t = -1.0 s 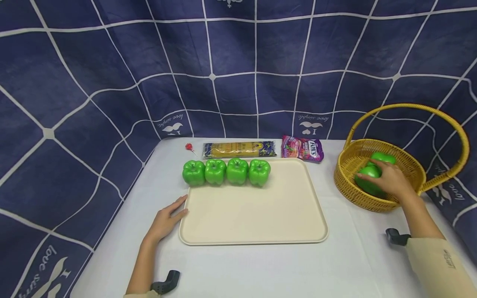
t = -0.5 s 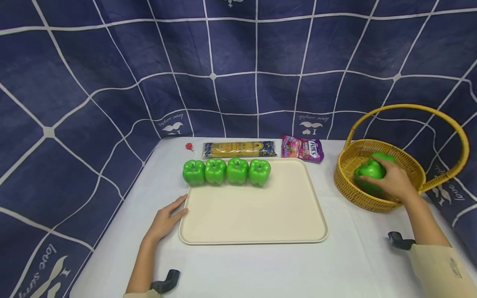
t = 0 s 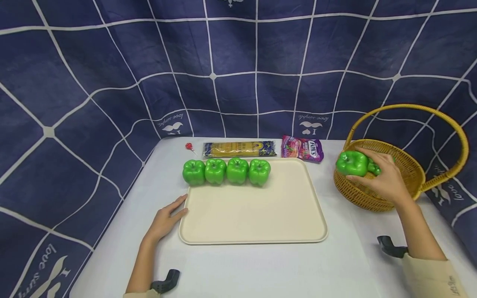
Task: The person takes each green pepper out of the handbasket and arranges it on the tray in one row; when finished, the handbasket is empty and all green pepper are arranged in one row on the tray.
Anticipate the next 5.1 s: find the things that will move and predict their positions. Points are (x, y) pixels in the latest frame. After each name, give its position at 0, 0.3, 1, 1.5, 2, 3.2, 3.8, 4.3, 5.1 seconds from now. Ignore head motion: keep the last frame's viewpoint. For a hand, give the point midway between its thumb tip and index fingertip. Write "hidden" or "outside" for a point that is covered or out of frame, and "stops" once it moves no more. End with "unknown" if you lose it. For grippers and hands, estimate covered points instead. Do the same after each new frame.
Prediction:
green bell pepper: (352, 164) (324, 165) (284, 175) stops
green bell pepper: (379, 165) (379, 165) (379, 165) (379, 165) (379, 165) (378, 164) (377, 165) (376, 166) (360, 164)
right hand: (354, 163) (326, 165) (286, 172) (282, 170) (285, 169) (378, 166) (375, 165) (374, 165) (365, 163)

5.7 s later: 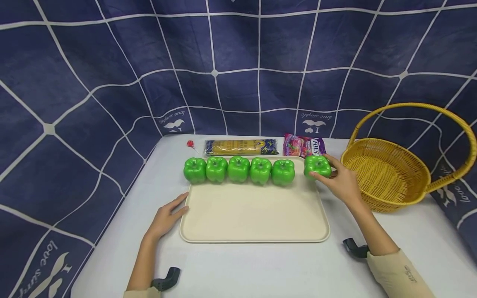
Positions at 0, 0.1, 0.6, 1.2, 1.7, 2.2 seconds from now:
green bell pepper: (317, 167) (312, 171) (307, 175) stops
right hand: (319, 165) (313, 167) (307, 170) stops

